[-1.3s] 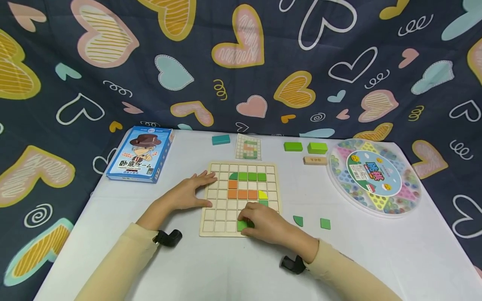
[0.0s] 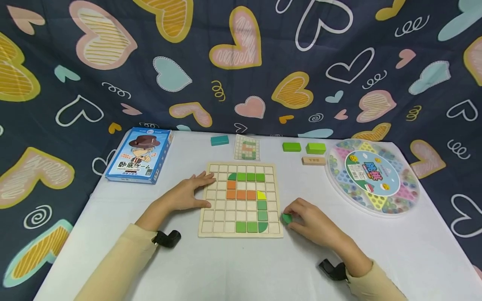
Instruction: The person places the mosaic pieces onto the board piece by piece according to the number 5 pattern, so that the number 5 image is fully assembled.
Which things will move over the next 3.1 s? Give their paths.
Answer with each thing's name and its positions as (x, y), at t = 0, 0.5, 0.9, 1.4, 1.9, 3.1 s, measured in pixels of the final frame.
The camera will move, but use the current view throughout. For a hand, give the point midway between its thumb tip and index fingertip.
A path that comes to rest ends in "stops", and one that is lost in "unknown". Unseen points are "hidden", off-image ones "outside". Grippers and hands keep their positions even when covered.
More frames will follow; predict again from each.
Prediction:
dark green quarter-circle mosaic tile: (286, 218) (235, 227) (230, 226) stops
green square mosaic tile: (323, 223) (323, 223) (323, 223) (323, 223) (323, 223) (230, 216)
right hand: (282, 222) (230, 229) (225, 228) (248, 220) (321, 222) (227, 217)

